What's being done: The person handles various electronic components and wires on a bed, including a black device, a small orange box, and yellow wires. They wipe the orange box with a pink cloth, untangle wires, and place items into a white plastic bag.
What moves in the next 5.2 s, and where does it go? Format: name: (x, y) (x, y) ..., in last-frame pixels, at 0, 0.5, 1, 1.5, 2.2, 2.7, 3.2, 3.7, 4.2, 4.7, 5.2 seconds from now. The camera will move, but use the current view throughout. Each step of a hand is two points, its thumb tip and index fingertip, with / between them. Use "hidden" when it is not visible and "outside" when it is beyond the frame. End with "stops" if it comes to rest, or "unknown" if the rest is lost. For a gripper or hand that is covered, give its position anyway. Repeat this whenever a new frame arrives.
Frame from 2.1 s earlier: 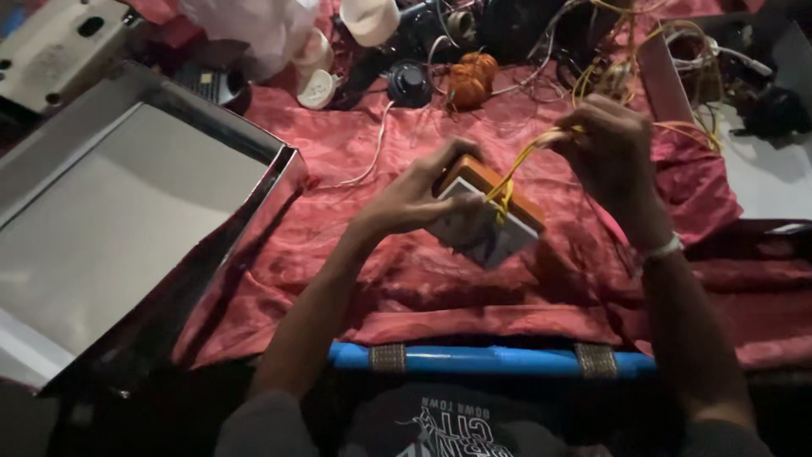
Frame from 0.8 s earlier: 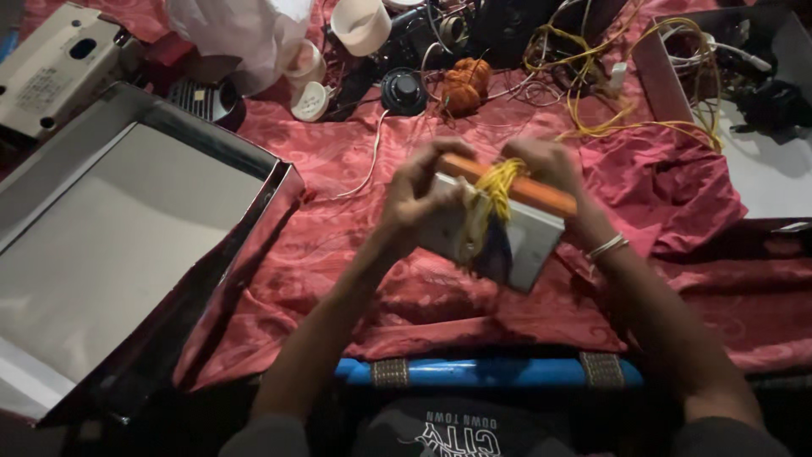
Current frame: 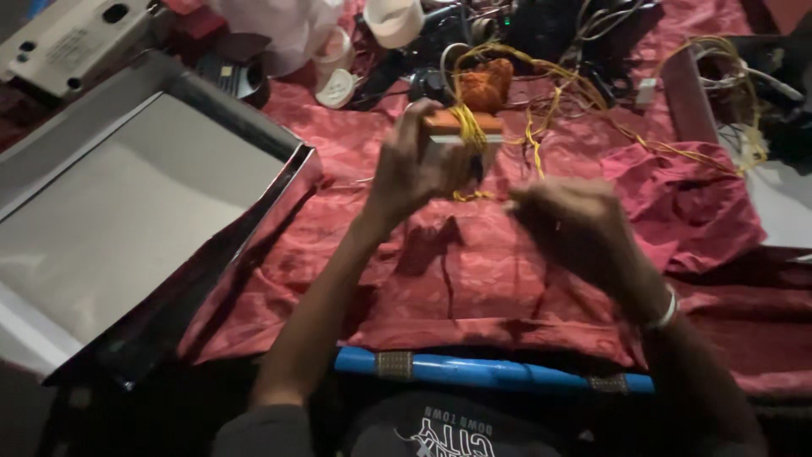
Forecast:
orange and white switch box: (459, 147) (515, 196) (397, 107) (510, 203) (536, 241) (324, 70) (395, 109) (481, 212) (415, 109) (264, 62) (431, 145)
yellow twisted wire: (472, 133) (506, 174) (400, 112) (520, 191) (526, 210) (359, 124) (394, 118) (478, 198) (387, 120) (260, 97) (431, 136)
left hand: (455, 145)/(435, 105) (473, 158)/(470, 133) (358, 96)/(346, 94) (503, 186)/(492, 156) (514, 221)/(512, 182) (278, 91)/(289, 75) (400, 109)/(353, 80) (467, 203)/(456, 151) (348, 93)/(379, 85) (193, 66)/(208, 62) (433, 134)/(400, 106)
right hand: (512, 206)/(519, 201) (507, 190)/(506, 167) (451, 255)/(450, 238) (525, 207)/(559, 186) (554, 185)/(542, 172) (454, 269)/(464, 242) (485, 265)/(497, 264) (515, 67)/(532, 72) (496, 146)/(466, 171) (462, 267)/(471, 268) (496, 91)/(514, 86)

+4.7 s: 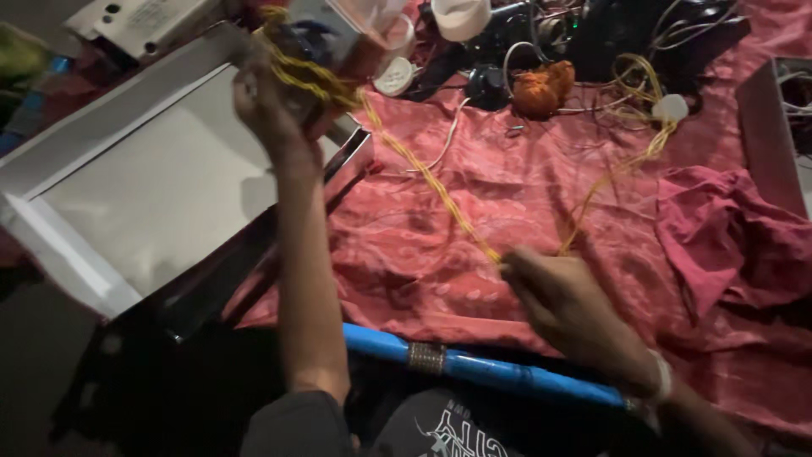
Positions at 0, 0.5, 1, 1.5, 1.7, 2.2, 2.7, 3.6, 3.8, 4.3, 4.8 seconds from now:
orange and white switch box: (327, 51) (483, 147) (474, 121) (476, 134) (523, 190) (429, 89) (514, 179) (523, 135) (518, 124) (499, 126) outside
yellow twisted wire: (324, 84) (486, 137) (447, 119) (478, 125) (520, 174) (417, 96) (511, 170) (507, 131) (507, 116) (496, 116) outside
white plastic bag: (345, 20) (345, 20) (345, 20) (345, 20) (345, 20) (345, 20) (345, 20) (345, 20) (345, 20) outside outside
left hand: (262, 49)/(274, 46) (487, 136)/(455, 105) (416, 98)/(422, 84) (467, 108)/(440, 88) (504, 155)/(495, 132) (371, 73)/(374, 76) (492, 144)/(483, 121) (465, 121)/(468, 135) (458, 101)/(451, 107) outside outside
right hand: (503, 274)/(511, 276) (562, 97)/(582, 94) (490, 197)/(488, 190) (536, 187)/(558, 181) (562, 104)/(598, 86) (484, 251)/(488, 230) (554, 154)/(583, 138) (541, 160)/(526, 161) (540, 154)/(521, 156) (536, 158)/(506, 162) outside

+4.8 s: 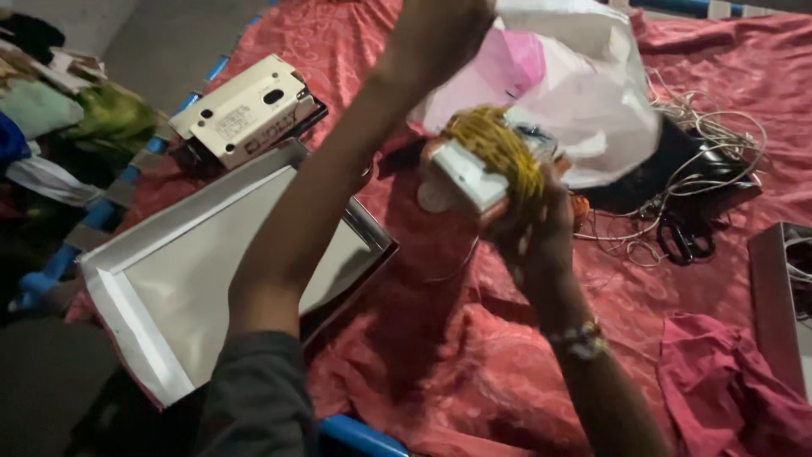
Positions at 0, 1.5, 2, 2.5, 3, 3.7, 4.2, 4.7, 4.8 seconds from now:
orange and white switch box: (495, 165) hidden hidden (403, 15) stops
yellow twisted wire: (497, 150) hidden hidden (398, 15) stops
white plastic bag: (558, 95) (373, 32) (401, 7) (396, 32) stops
black speaker box: (647, 171) (647, 171) (647, 171) (647, 171) (647, 171) (647, 171) (644, 154) (669, 155) (672, 182)
orange yarn bundle: (579, 209) (579, 209) (579, 209) (579, 209) (579, 209) (570, 213) (560, 224) stops
small round white lid: (433, 193) (433, 193) (433, 193) (433, 193) (435, 197) (437, 202) (437, 203) (440, 209) (444, 209)
left hand: (476, 23)/(483, 0) (369, 42)/(331, 9) outside (320, 60)/(308, 46) (473, 195)/(463, 165) (468, 213)/(469, 188) (470, 211)/(470, 187) (472, 207)/(468, 183) (482, 204)/(475, 181)
right hand: (549, 184)/(512, 184) (545, 272)/(546, 268) (557, 265)/(562, 271) (572, 271)/(577, 277) (574, 277)/(578, 281) (564, 221)/(591, 197) (622, 167)/(668, 154) (670, 162)/(691, 143) (683, 198)/(677, 181)

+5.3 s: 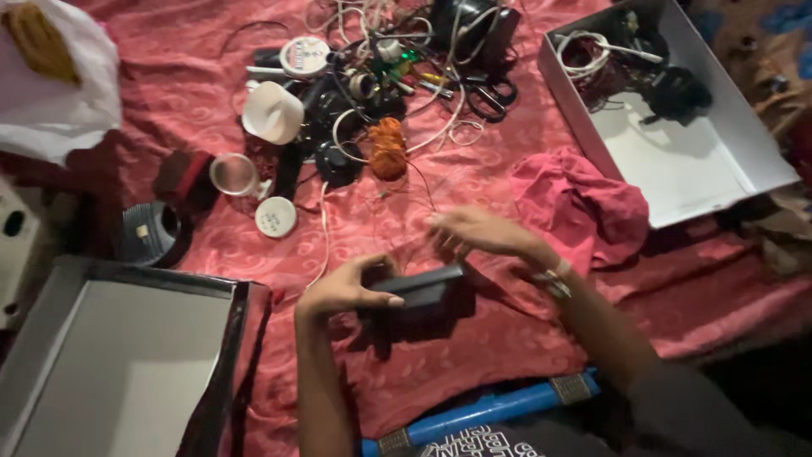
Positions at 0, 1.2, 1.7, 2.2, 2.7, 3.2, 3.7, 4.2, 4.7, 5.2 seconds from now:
black speaker box: (416, 298) (367, 229) (379, 230) (374, 249) (383, 222) (381, 245) (379, 227) (375, 226) (380, 227) (386, 229)
pink cloth: (584, 206) (456, 213) (436, 210) (416, 207) (417, 227) (399, 207) (410, 216) (416, 229) (426, 236) (436, 260)
left hand: (399, 302)/(399, 274) (302, 218)/(347, 204) (311, 217)/(355, 210) (318, 224)/(365, 217) (321, 220)/(371, 222) (320, 224)/(357, 216) (313, 212)/(350, 212) (310, 211)/(355, 200) (318, 213)/(356, 205) (329, 213)/(364, 209)
right hand: (441, 222)/(437, 230) (350, 212)/(328, 198) (353, 191)/(337, 185) (307, 224)/(299, 219) (334, 277)/(326, 264) (331, 212)/(320, 199) (373, 222)/(354, 214) (352, 284)/(353, 255) (376, 281)/(355, 259) (378, 287)/(373, 262)

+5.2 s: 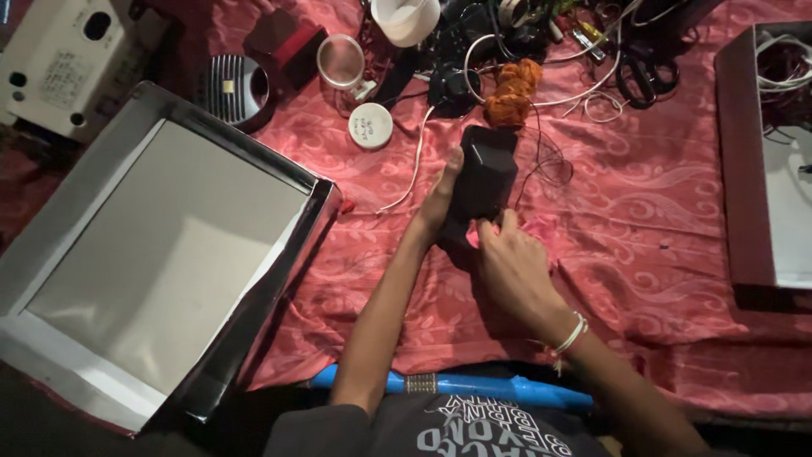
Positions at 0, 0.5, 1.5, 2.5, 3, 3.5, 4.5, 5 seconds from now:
black speaker box: (481, 182) (459, 165) (451, 165) (457, 174) (468, 144) (502, 203) (504, 172) (483, 169)
pink cloth: (520, 235) (517, 226) (497, 191) (520, 190) (478, 187) (530, 150) (518, 221) (504, 147)
left hand: (454, 154)/(484, 161) (423, 140)/(473, 141) (467, 217)/(434, 144) (464, 218)/(448, 156) (445, 223)/(448, 172) (486, 235)/(479, 161) (473, 215)/(441, 147) (477, 216)/(436, 146)
right hand: (478, 254)/(483, 226) (506, 226)/(509, 227) (505, 201)/(500, 180) (506, 217)/(508, 187) (464, 201)/(469, 174) (568, 132)/(552, 147) (459, 235)/(444, 209) (485, 160)/(472, 124)

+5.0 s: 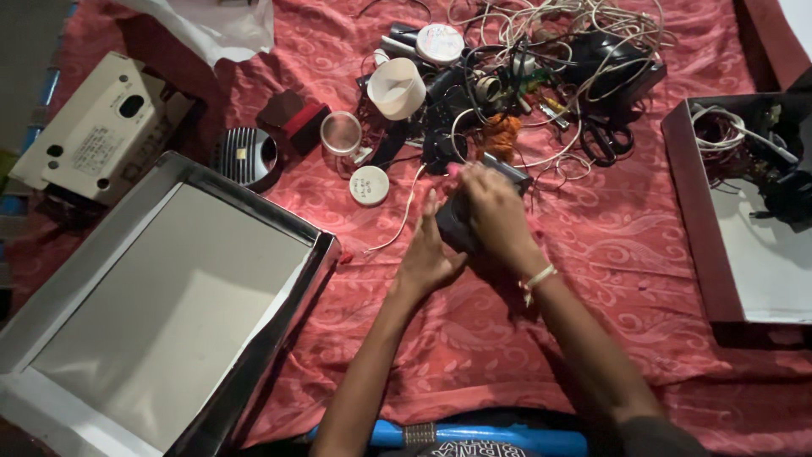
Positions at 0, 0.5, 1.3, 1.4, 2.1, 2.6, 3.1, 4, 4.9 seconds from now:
white plastic bag: (213, 25) (213, 25) (213, 25) (213, 25) (213, 25) (213, 25) (213, 25) (213, 25) outside
black speaker box: (472, 209) (483, 194) (485, 193) (483, 198) (485, 202) (491, 194) (440, 183) (376, 237) (188, 47)
pink cloth: (488, 190) (485, 235) (494, 226) (492, 212) (507, 205) (504, 197) (469, 199) (434, 274) (434, 274)
left hand: (468, 253)/(430, 190) (471, 245)/(437, 190) (468, 246)/(450, 196) (473, 248)/(448, 196) (478, 249)/(449, 195) (497, 234)/(461, 176) (418, 220)/(443, 218) (354, 296)/(373, 240) outside
right hand: (473, 201)/(461, 171) (505, 237)/(495, 221) (473, 252)/(464, 230) (495, 235)/(482, 214) (519, 197)/(509, 195) (515, 218)/(513, 197) (467, 217)/(473, 177) (404, 233)/(393, 206) (220, 65)/(250, 50)

